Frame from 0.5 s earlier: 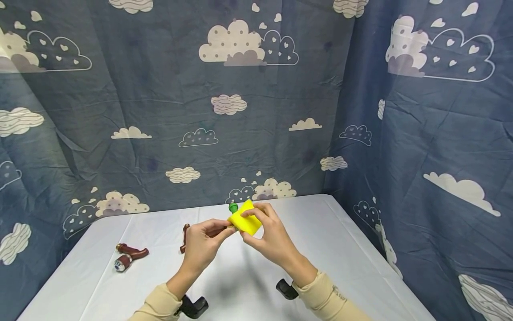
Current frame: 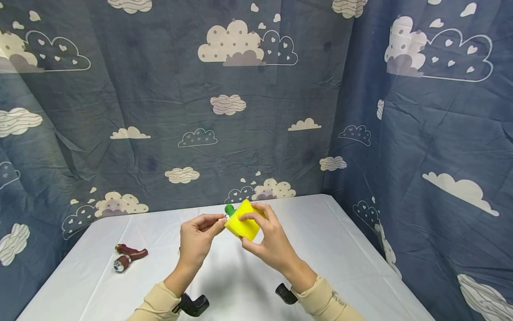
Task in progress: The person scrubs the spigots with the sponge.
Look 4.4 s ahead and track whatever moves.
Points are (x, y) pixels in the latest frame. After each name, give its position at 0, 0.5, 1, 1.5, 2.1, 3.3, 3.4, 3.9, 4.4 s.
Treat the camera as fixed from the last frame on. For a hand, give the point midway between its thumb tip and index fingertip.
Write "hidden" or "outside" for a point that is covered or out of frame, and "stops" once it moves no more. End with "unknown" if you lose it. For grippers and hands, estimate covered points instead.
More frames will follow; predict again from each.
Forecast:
green spigot: (230, 211) (230, 214) hidden hidden (229, 201) (246, 240) (246, 241) (226, 233) (224, 221)
yellow sponge: (244, 220) (245, 213) (238, 217) (238, 214) (252, 208) (253, 214) (253, 217) (244, 223) (246, 207)
left hand: (234, 217) (232, 217) (235, 223) (231, 218) (226, 212) (233, 237) (233, 240) (231, 232) (226, 222)
right hand: (250, 228) (251, 223) (245, 225) (245, 223) (257, 217) (263, 209) (261, 214) (250, 235) (255, 219)

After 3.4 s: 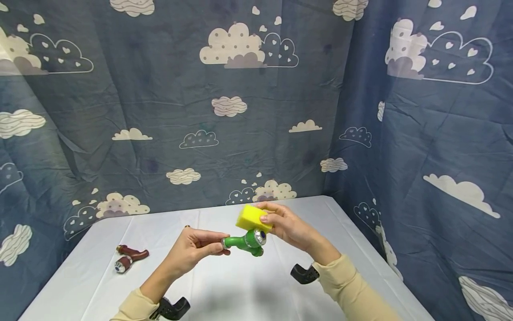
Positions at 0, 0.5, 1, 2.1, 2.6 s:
green spigot: (247, 243) (227, 234) (225, 222) (231, 229) (232, 237)
yellow sponge: (254, 218) (245, 224) (247, 208) (251, 224) (271, 229)
left hand: (234, 241) (232, 233) (227, 223) (228, 234) (231, 241)
right hand: (262, 216) (251, 236) (256, 220) (258, 230) (275, 233)

